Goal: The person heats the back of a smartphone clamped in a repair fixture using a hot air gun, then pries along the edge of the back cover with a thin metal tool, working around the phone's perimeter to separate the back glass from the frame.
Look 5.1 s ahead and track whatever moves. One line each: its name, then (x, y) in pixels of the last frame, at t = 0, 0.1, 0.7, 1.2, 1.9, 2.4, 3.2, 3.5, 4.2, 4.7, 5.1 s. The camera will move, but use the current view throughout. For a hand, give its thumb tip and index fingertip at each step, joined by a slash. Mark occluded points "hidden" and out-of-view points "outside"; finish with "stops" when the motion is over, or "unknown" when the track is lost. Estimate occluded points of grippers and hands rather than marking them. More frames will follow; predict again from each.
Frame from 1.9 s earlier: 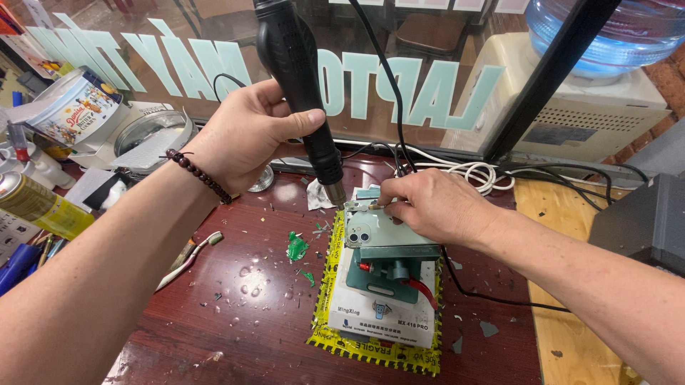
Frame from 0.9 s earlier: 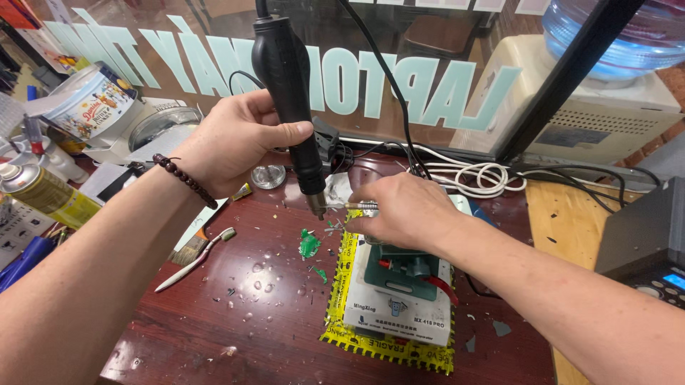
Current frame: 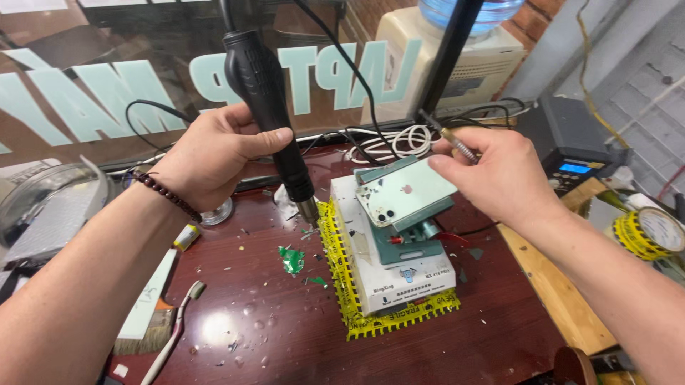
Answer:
black hot air gun: (273, 123) (281, 130) (292, 146) (296, 148) (271, 159) (285, 168) (305, 191) (320, 192) (408, 97) (424, 97) (431, 102)
thin metal pry tool: (452, 139) (477, 155) (469, 176) (473, 225) (391, 137) (468, 230) (465, 223) (467, 231) (459, 234) stops
left hand: (285, 134)/(292, 123) (294, 140)/(299, 127) (301, 153)/(305, 144) (306, 156)/(309, 145) (279, 172)/(285, 159) (294, 176)/(298, 166) (313, 201)/(322, 189) (326, 197)/(334, 190) (431, 112)/(423, 96) (440, 110)/(434, 95) (448, 111)/(443, 99)
right hand: (431, 170)/(436, 156) (454, 174)/(466, 174) (450, 185)/(452, 189) (452, 230)/(450, 236) (385, 158)/(381, 151) (455, 221)/(449, 218) (446, 231)/(463, 243) (464, 257)/(466, 239) (469, 254)/(457, 240) (463, 250)/(457, 240) (465, 248)/(458, 233)

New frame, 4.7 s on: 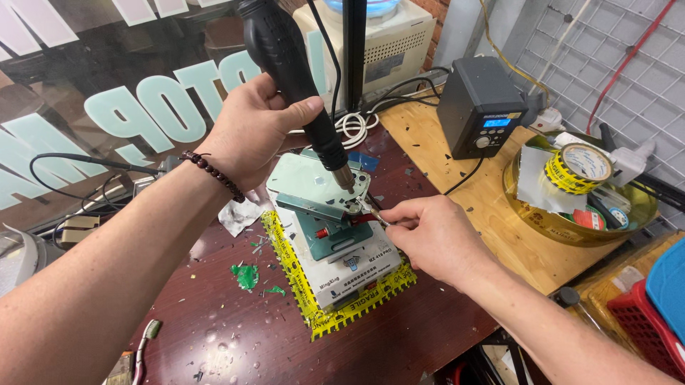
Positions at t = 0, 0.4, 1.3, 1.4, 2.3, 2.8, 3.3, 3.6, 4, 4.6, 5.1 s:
black hot air gun: (300, 91) (309, 94) (286, 88) (286, 84) (298, 89) (290, 86) (280, 92) (268, 95) stops
left hand: (315, 101)/(314, 87) (324, 100)/(324, 88) (305, 99)/(306, 86) (303, 96)/(303, 84) (313, 101)/(312, 90) (304, 98)/(305, 88) (295, 102)/(296, 92) (285, 106)/(286, 96) stops
right hand: (385, 229)/(382, 221) (387, 227)/(381, 214) (397, 233)/(393, 216) (398, 238)/(393, 219) (390, 231)/(386, 222) (389, 236)/(383, 224) (388, 237)/(383, 223) (387, 235)/(380, 221) (384, 226)/(379, 214) (369, 230)/(364, 219) (369, 228)/(365, 219)

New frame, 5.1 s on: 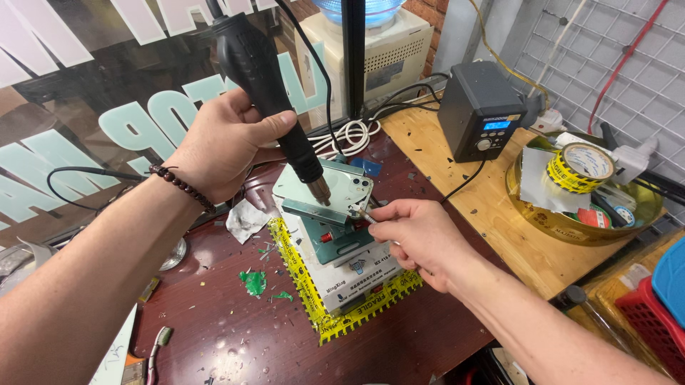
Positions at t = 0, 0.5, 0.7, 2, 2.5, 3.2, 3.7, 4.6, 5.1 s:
black hot air gun: (273, 105) (284, 105) (275, 106) (228, 125) (197, 142) (209, 209) (202, 223) (220, 227) (243, 135)
thin metal pry tool: (375, 222) (374, 222) (368, 217) (377, 184) (363, 173) (405, 172) (384, 205) (384, 212) (380, 214)
left hand: (289, 116)/(289, 105) (299, 118)/(298, 104) (292, 118)/(291, 104) (239, 133)/(246, 122) (210, 151)/(218, 140) (215, 208)/(222, 203) (215, 224)/(218, 219) (231, 223)/(230, 215) (259, 144)/(255, 134)
right hand: (373, 231)/(369, 222) (372, 229)/(369, 222) (373, 227)/(368, 221) (361, 200)/(370, 190) (366, 192)/(374, 190) (412, 189)/(405, 190) (394, 216)/(384, 204) (406, 214)/(386, 213) (402, 217)/(382, 215)

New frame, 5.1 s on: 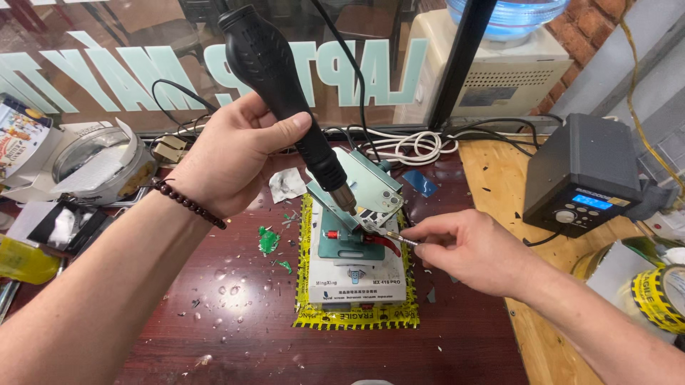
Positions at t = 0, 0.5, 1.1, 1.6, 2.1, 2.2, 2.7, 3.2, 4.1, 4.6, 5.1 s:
black hot air gun: (290, 107) (303, 110) (302, 109) (309, 110) (313, 112) (315, 112) (317, 115) (299, 104) (314, 103) (322, 109) (329, 109)
thin metal pry tool: (398, 237) (401, 232) (400, 234) (398, 238) (392, 236) (392, 237) (392, 241) (387, 244) (391, 216) (387, 210) (386, 211)
left hand: (300, 120)/(303, 109) (315, 121)/(317, 110) (314, 120)/(318, 109) (320, 120)/(325, 109) (325, 122)/(330, 110) (326, 123)/(331, 108) (329, 124)/(334, 110) (313, 112)/(319, 102) (328, 110)/(331, 105) (333, 120)/(337, 108) (340, 119)/(344, 108)
right hand: (419, 251)/(402, 239) (420, 242)/(403, 229) (411, 240)/(399, 237) (413, 239)/(394, 235) (412, 240)/(394, 236) (413, 242)/(391, 236) (413, 249)/(390, 234) (408, 251)/(391, 239) (407, 218)/(399, 209) (398, 208)/(387, 204) (397, 209)/(389, 204)

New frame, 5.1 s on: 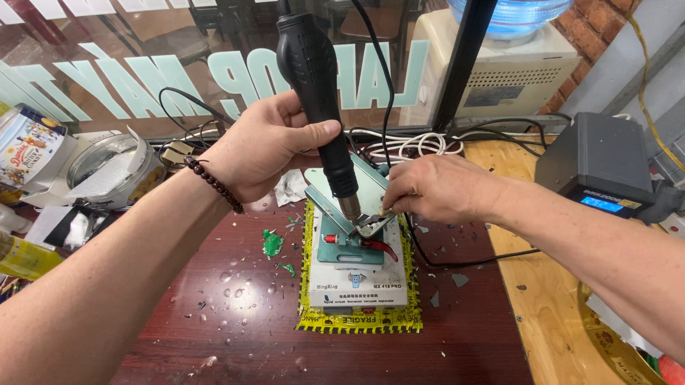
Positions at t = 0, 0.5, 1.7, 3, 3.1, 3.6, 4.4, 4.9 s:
black hot air gun: (322, 114) (305, 112) (305, 117) (301, 112) (302, 113) (306, 115) (247, 139) (302, 114)
thin metal pry tool: (383, 215) (389, 214) (393, 219) (379, 232) (378, 230) (378, 233) (383, 236) (380, 231)
left hand: (333, 125)/(338, 113) (315, 123)/(322, 113) (315, 129)/(320, 120) (313, 121)/(321, 110) (313, 121)/(321, 112) (319, 124)/(325, 114) (253, 148)/(258, 138) (314, 121)/(323, 105)
right hand: (395, 213)/(386, 208) (405, 216)/(394, 210) (404, 223)/(393, 211) (394, 240)/(381, 229) (394, 239)/(381, 229) (391, 241)/(385, 238) (391, 241)/(386, 229) (392, 242)/(380, 232)

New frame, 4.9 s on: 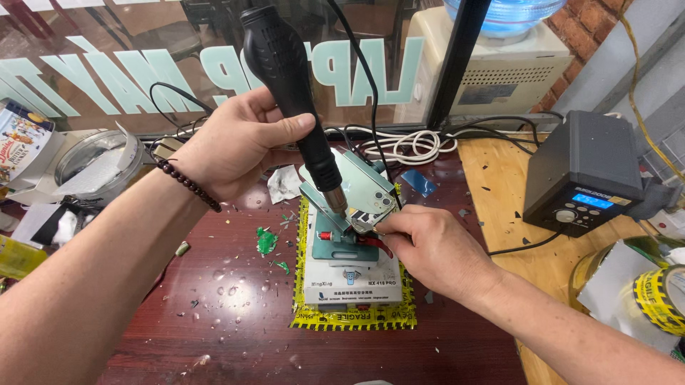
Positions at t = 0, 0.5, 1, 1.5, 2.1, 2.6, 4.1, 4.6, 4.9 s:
black hot air gun: (296, 109) (279, 105) (292, 105) (309, 108) (288, 114) (262, 139) (252, 174) (240, 185) (300, 107)
thin metal pry tool: (376, 228) (376, 212) (376, 205) (371, 207) (374, 207) (379, 211) (396, 192) (422, 210) (401, 242)
left hand: (309, 116)/(318, 101) (289, 115)/(295, 106) (301, 114)/(307, 101) (320, 117)/(326, 107) (294, 126)/(299, 117) (268, 150)/(277, 140) (265, 182)/(262, 176) (249, 182)/(254, 179) (304, 105)/(310, 112)
right hand: (387, 239)/(375, 228) (391, 212)/(381, 206) (388, 204)/(379, 198) (385, 205)/(380, 202) (388, 209)/(384, 202) (392, 210)/(386, 205) (404, 201)/(395, 188) (429, 233)/(430, 220) (398, 263)/(410, 251)

